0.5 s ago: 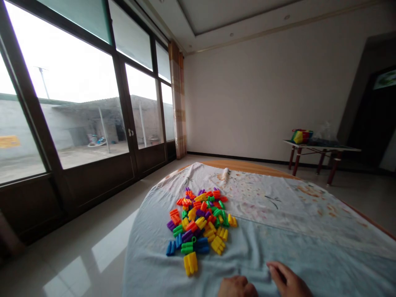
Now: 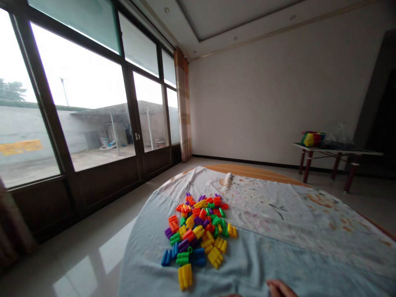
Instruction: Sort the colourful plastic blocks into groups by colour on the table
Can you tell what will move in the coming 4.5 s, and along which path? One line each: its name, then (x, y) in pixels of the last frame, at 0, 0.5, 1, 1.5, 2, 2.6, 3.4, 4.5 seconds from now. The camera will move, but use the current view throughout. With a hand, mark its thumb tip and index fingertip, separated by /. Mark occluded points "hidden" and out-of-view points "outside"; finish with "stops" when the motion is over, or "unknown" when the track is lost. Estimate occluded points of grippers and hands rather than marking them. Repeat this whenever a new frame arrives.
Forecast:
pile of colourful plastic blocks: (199, 229) (199, 229) (199, 229) (199, 229) (199, 229) (199, 229) (199, 229) (210, 219)
green plastic block: (183, 258) (183, 258) (183, 258) (183, 258) (183, 258) (183, 258) (183, 258) (222, 293)

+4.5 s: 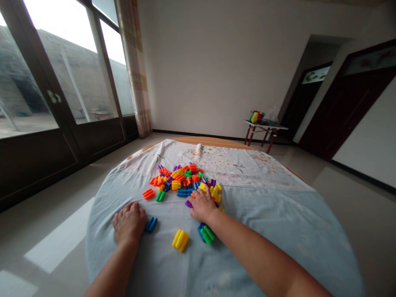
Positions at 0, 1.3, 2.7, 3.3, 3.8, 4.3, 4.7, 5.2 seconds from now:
pile of colourful plastic blocks: (189, 185) (203, 190) (213, 192) (216, 192) (216, 195) (213, 189) (217, 192) (215, 196)
yellow plastic block: (180, 240) (197, 235) (199, 228) stops
green plastic block: (207, 235) (212, 244) (212, 244) (212, 244) hidden hidden hidden hidden
small green plastic block: (161, 196) (161, 196) (161, 196) (191, 194) (196, 199) stops
left hand: (141, 207)/(138, 203) (140, 208)/(136, 205) (147, 195)/(140, 192) (147, 195)/(139, 192) (154, 182)/(146, 179) (177, 165)/(171, 167) (197, 172)/(191, 167) (204, 175)/(199, 171)
right hand: (192, 208)/(190, 201) (184, 226)/(185, 222) (199, 195)/(203, 191) (189, 205)/(190, 203) (244, 206)/(242, 200) (243, 202)/(241, 198) stops

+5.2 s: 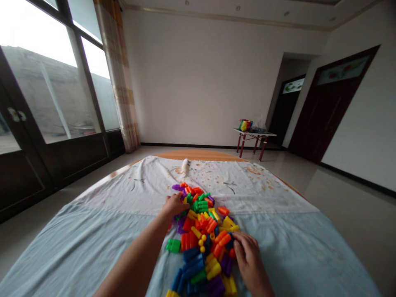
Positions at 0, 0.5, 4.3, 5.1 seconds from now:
light blue tablecloth: (173, 268) (173, 268) outside (191, 290)
left hand: (188, 203)/(183, 197) (207, 233)/(205, 213) (95, 246)/(84, 236) (150, 209)/(148, 202)
right hand: (236, 243)/(233, 236) (238, 242)/(234, 235) (263, 219)/(267, 211) (238, 198)/(238, 196)

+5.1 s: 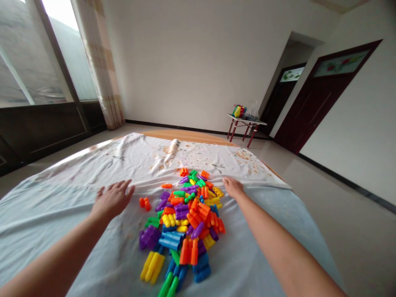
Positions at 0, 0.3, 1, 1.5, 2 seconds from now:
light blue tablecloth: (173, 260) (175, 250) (177, 274) (171, 287) (164, 292)
left hand: (131, 188)/(129, 181) (137, 185)/(133, 178) (115, 233)/(110, 218) (110, 239)/(106, 220) (112, 237)/(107, 223)
right hand: (225, 180)/(225, 178) (220, 177)/(222, 172) (253, 219)/(256, 207) (255, 224)/(258, 210) (253, 227)/(256, 213)

